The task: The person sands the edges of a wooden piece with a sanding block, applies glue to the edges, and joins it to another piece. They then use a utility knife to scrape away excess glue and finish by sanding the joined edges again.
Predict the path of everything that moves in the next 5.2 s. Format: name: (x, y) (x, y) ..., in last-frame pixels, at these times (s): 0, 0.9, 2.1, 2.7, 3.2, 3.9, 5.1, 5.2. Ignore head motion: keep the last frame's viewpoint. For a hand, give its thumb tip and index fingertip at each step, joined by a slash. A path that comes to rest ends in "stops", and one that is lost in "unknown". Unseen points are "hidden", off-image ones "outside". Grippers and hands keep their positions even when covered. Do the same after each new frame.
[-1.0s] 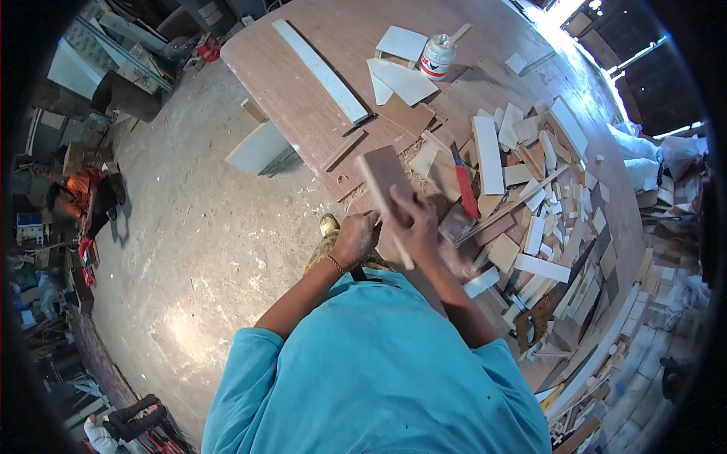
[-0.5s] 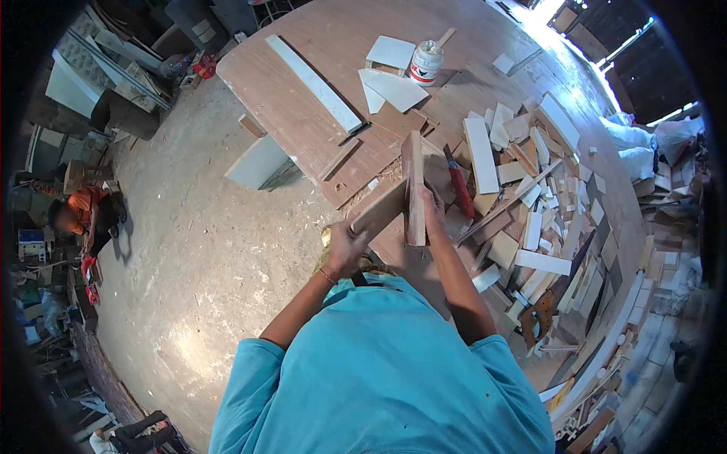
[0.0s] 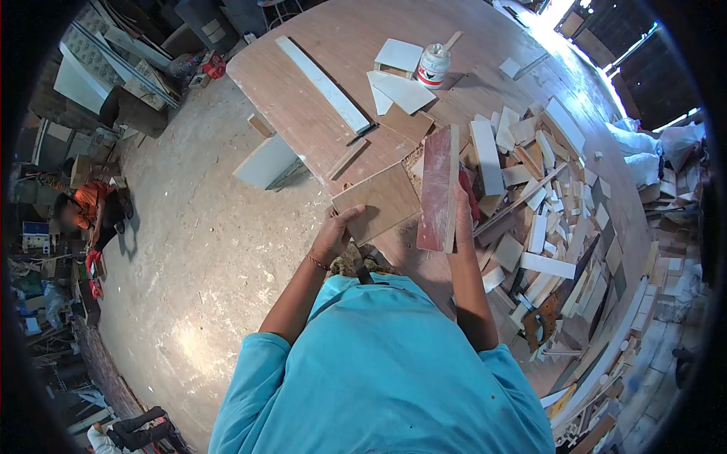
long reddish-brown sanding block: (438, 188) (417, 183) (393, 189) (404, 189) (386, 197) (396, 193) (386, 196) (393, 195)
small wooden panel with one white face: (377, 202) (416, 231) (383, 214) (387, 208) hidden hidden hidden hidden
left hand: (361, 208)/(360, 199) (413, 231)/(393, 191) (387, 220)/(388, 213) (386, 214)/(385, 211) (392, 215)/(396, 207) (392, 222)/(393, 217) (394, 211)/(393, 203) (389, 215)/(387, 210)
right hand: (457, 185)/(441, 177) (433, 184)/(414, 183) (393, 197)/(404, 171) (398, 194)/(406, 172) (390, 205)/(398, 176) (396, 204)/(406, 177) stops

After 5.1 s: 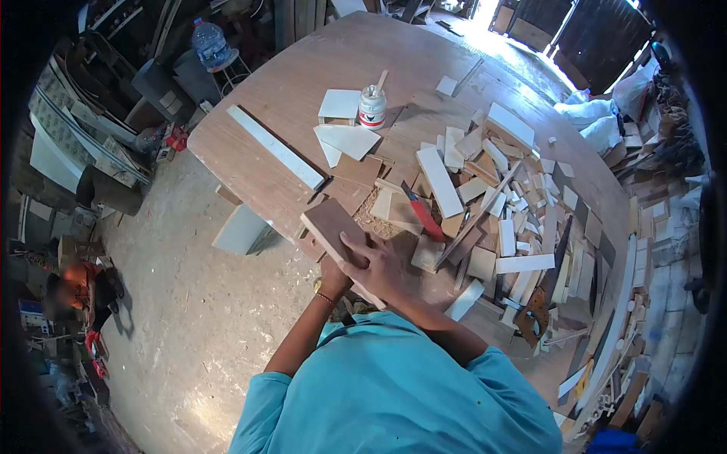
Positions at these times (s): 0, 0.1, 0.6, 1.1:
long reddish-brown sanding block: (343, 246) (352, 243) (367, 228) (364, 226)
left hand: (358, 256)/(356, 249) (355, 261)/(352, 256) (352, 269)/(349, 261) (352, 275)/(351, 265)
right hand: (351, 255)/(354, 227) (355, 249)/(359, 223) (359, 236)/(364, 214) (361, 231)/(367, 211)

